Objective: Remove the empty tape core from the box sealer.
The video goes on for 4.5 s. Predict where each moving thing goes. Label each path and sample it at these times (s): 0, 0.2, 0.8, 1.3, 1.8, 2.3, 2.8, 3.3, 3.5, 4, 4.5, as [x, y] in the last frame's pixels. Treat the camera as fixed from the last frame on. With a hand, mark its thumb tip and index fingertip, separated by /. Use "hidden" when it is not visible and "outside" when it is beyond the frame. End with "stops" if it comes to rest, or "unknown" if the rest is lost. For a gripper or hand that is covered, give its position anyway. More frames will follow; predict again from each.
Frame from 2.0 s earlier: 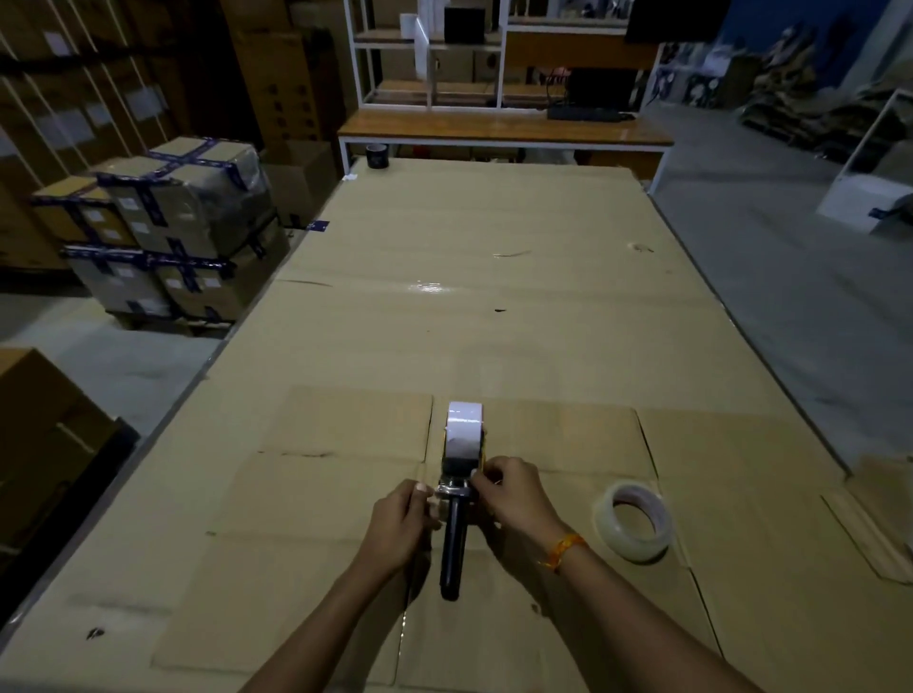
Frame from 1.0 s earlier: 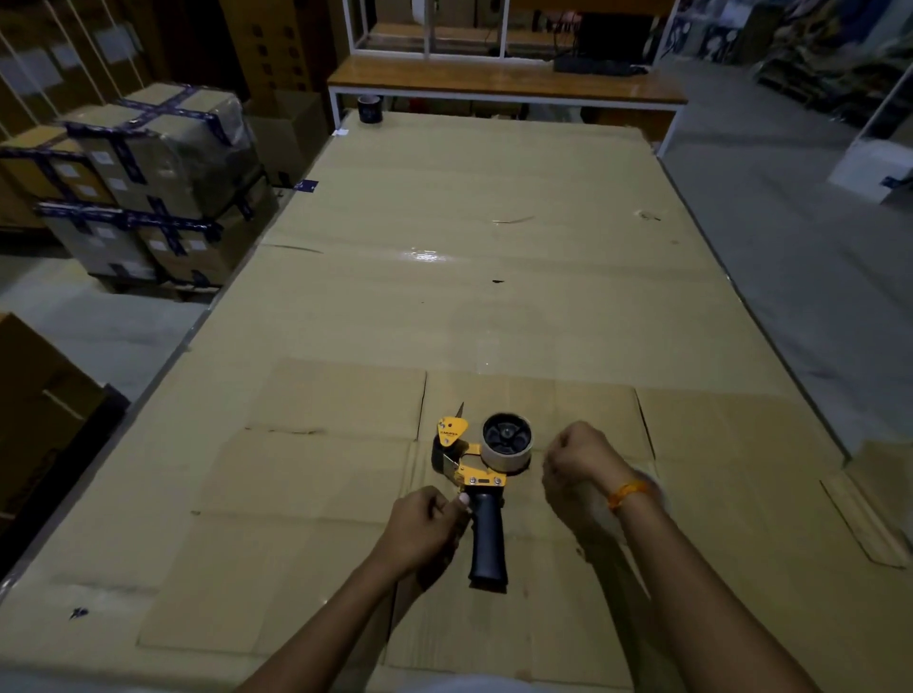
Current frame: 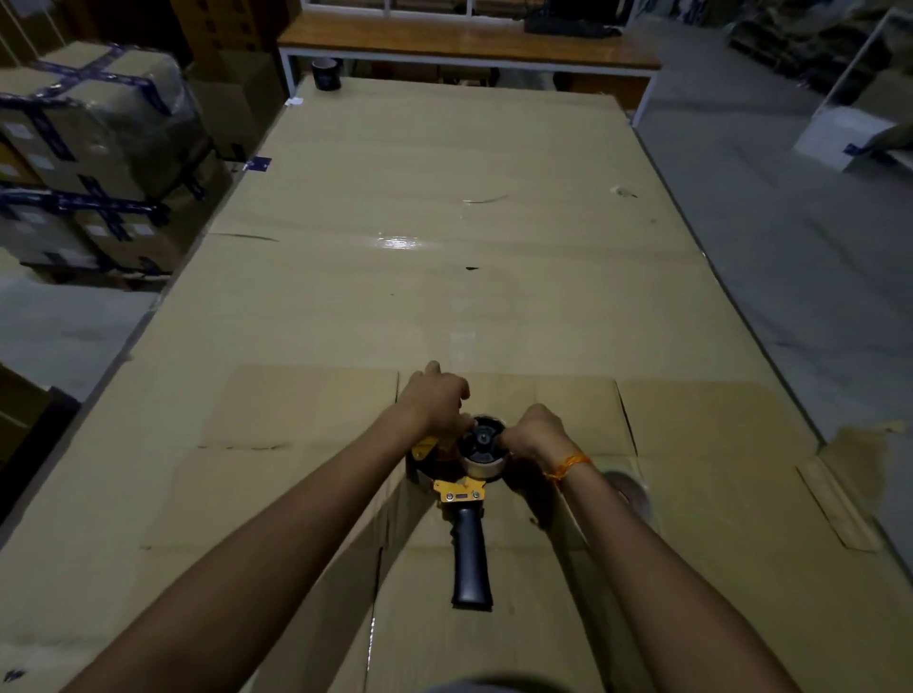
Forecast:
yellow and black tape gun: [461, 492] [460, 493] [458, 497] [459, 507] [449, 520] [447, 523] [444, 518] [452, 511] [451, 505] [414, 524] [404, 534]
empty cardboard tape core: [484, 447] [482, 447] [473, 446] [465, 445] [457, 454] [450, 457] [445, 448] [456, 449] [453, 444] [407, 453] [402, 456]
left hand: [471, 416]/[465, 392] [462, 430]/[461, 422] [456, 435]/[442, 434] [449, 436]/[435, 426] [436, 447]/[429, 433] [429, 450]/[415, 440] [428, 453]/[417, 440] [463, 495]/[474, 420] [450, 475]/[460, 421] [428, 487]/[421, 429] [427, 488]/[417, 438]
right hand: [500, 443]/[516, 442] [501, 440]/[517, 439] [486, 435]/[507, 448] [459, 515]/[474, 526] [463, 470]/[483, 482] [461, 469]/[486, 473] [448, 466]/[469, 475] [434, 546]/[460, 493] [449, 504]/[473, 485] [435, 485]/[440, 424] [434, 487]/[437, 434]

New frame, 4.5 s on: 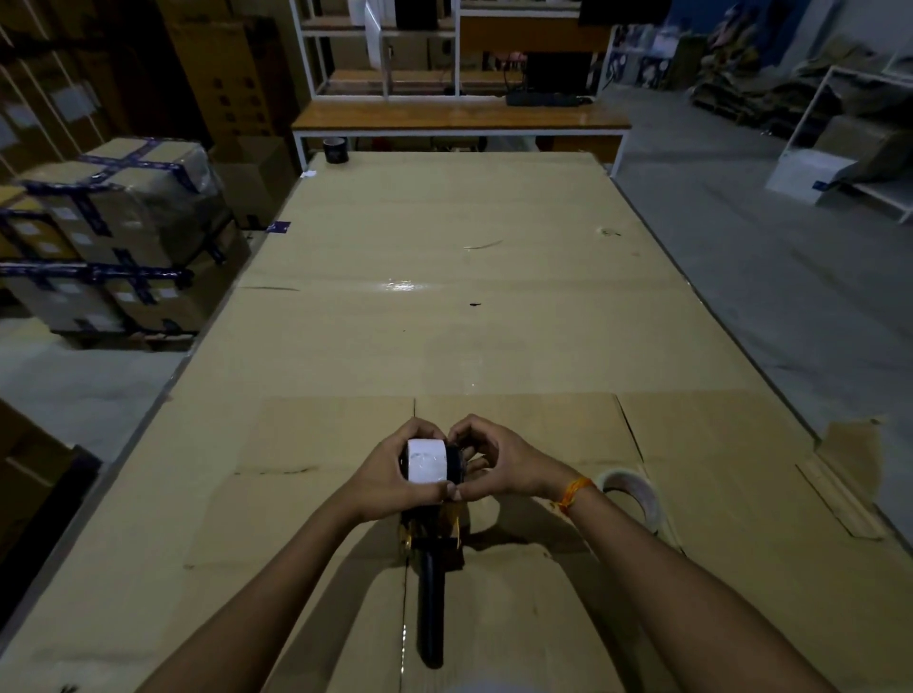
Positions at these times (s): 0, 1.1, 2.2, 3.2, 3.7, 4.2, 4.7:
yellow and black tape gun: [431, 533] [431, 532] [438, 532] [457, 522] [461, 514] [468, 525] [468, 525]
empty cardboard tape core: [425, 462] [427, 461] [435, 463] [408, 440] [438, 439] [492, 454] [555, 462]
left hand: [450, 487]/[438, 444] [444, 489]/[443, 442] [452, 495]/[449, 448] [437, 466]/[409, 419] [467, 467]/[438, 421] [507, 491]/[481, 387] [512, 484]/[483, 412]
right hand: [456, 489]/[456, 442] [461, 490]/[463, 444] [469, 492]/[470, 448] [499, 490]/[494, 445] [481, 498]/[484, 429] [478, 501]/[484, 413] [551, 482]/[553, 422]

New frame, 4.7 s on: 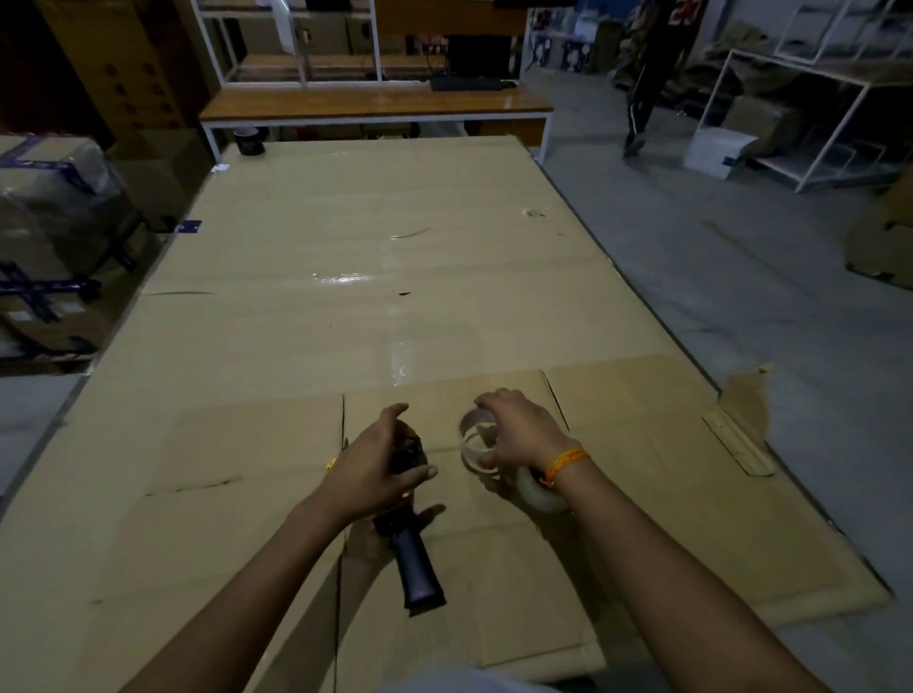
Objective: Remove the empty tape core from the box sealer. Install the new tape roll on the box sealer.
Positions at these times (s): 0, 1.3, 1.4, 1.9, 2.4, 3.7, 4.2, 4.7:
roll of clear tape: [542, 481] [552, 477] [549, 475] [457, 426] [395, 441] [361, 456] [378, 447] [378, 452]
left hand: [436, 469]/[405, 400] [384, 507]/[374, 491] [384, 508]/[370, 492] [385, 534]/[362, 519] [373, 526]/[353, 515] [332, 506]/[328, 515] [330, 506]/[325, 508] [320, 498]/[326, 504]
right hand: [479, 462]/[479, 403] [552, 520]/[548, 441] [549, 516]/[543, 438] [460, 467]/[447, 387] [408, 478]/[392, 403] [365, 503]/[352, 460] [367, 532]/[351, 511] [382, 481]/[399, 419]

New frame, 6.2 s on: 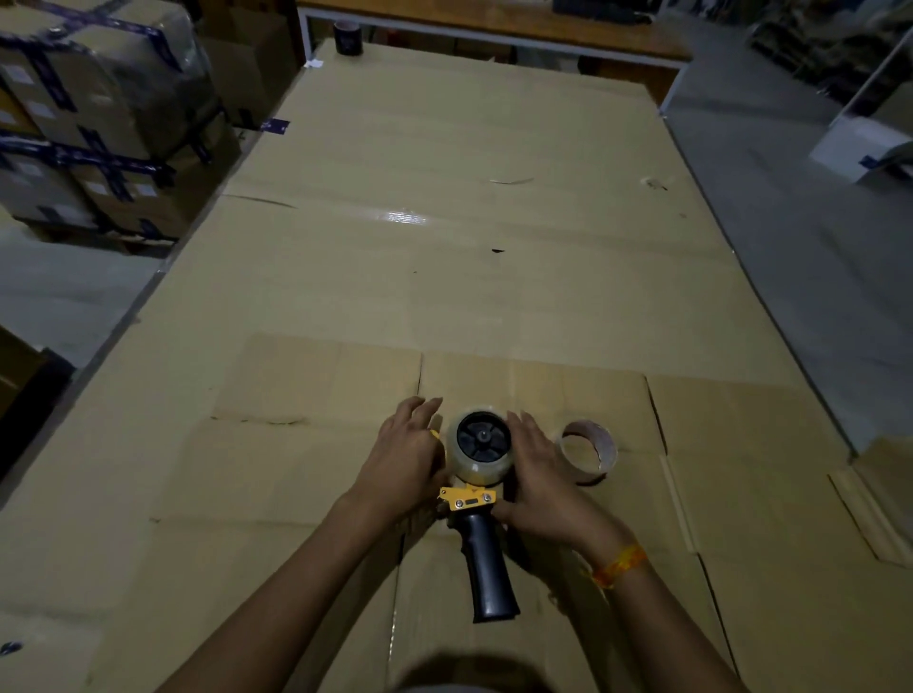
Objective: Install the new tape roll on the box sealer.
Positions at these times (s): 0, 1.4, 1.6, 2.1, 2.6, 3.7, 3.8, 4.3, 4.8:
left hand: [447, 469]/[437, 470] [432, 488]/[422, 489] [446, 480]/[470, 454] [462, 502]/[469, 485] [458, 501]/[462, 488] [440, 480]/[439, 467] [454, 479]/[449, 472] [442, 501]/[440, 490] [438, 477]/[435, 484]
right hand: [483, 513]/[511, 411] [481, 525]/[496, 520] [482, 534]/[497, 519] [483, 528]/[495, 518] [477, 540]/[497, 520] [484, 474]/[480, 497] [485, 474]/[484, 499] [492, 466]/[497, 487] [468, 473]/[473, 460]

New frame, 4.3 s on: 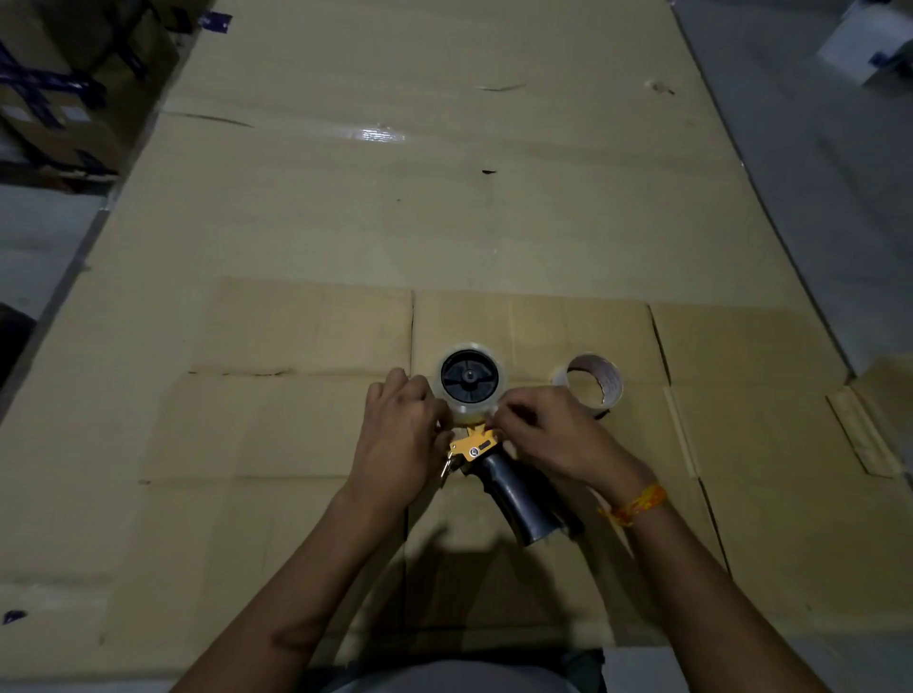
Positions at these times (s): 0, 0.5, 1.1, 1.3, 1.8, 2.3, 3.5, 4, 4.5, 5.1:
yellow and black tape gun: [474, 444] [473, 445] [478, 444] [478, 444] [480, 444] [473, 455] [469, 463] stops
roll of clear tape: [469, 379] [467, 382] [469, 379] [468, 378] [469, 380] [486, 398] [476, 404] stops
left hand: [446, 445]/[443, 434] [441, 423]/[437, 429] [437, 412]/[427, 411] [426, 415]/[425, 412] [436, 405]/[429, 410] [438, 427]/[441, 429] [442, 448]/[433, 432] [459, 431]/[440, 420] [456, 434]/[445, 426] [454, 431]/[450, 424]
right hand: [498, 409]/[503, 429] [472, 416]/[477, 403] [455, 414]/[468, 405] [455, 414]/[467, 404] [456, 415]/[471, 407] [477, 425]/[483, 418] [477, 442]/[459, 364] [467, 442]/[457, 369] [471, 437]/[460, 367] [468, 435]/[459, 367]

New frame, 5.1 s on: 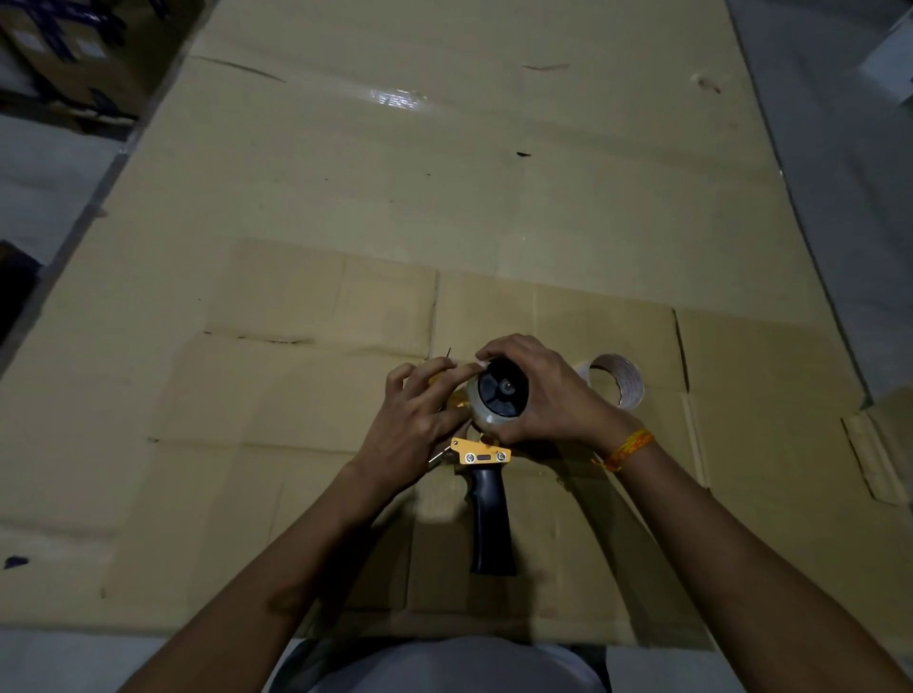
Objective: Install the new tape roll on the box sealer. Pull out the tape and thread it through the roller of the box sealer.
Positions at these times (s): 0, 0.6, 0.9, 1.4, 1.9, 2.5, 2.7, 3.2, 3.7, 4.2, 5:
yellow and black tape gun: [479, 453] [477, 452] [474, 452] [475, 451] [478, 450] [465, 452] [463, 453] [451, 445] [446, 445] [456, 445] [477, 408]
roll of clear tape: [498, 391] [491, 392] [486, 393] [492, 388] [496, 386] [468, 371] [465, 375] [452, 366] [447, 369] [449, 379] [439, 365]
left hand: [470, 418]/[466, 410] [433, 425]/[430, 379] [429, 428]/[413, 384] [441, 429]/[423, 381] [445, 425]/[429, 441] [399, 327]/[417, 330] [419, 336]/[430, 330] [388, 339]/[407, 337] [394, 346]/[390, 365] [402, 363]/[386, 396] [377, 378]/[385, 382]
right hand: [485, 423]/[481, 354] [461, 423]/[471, 364] [453, 414]/[466, 375] [458, 412]/[497, 358] [473, 421]/[505, 342] [455, 425]/[499, 311] [457, 425]/[498, 309] [443, 422]/[481, 301] [437, 422]/[475, 302] [448, 431]/[465, 323] [471, 386]/[410, 328]

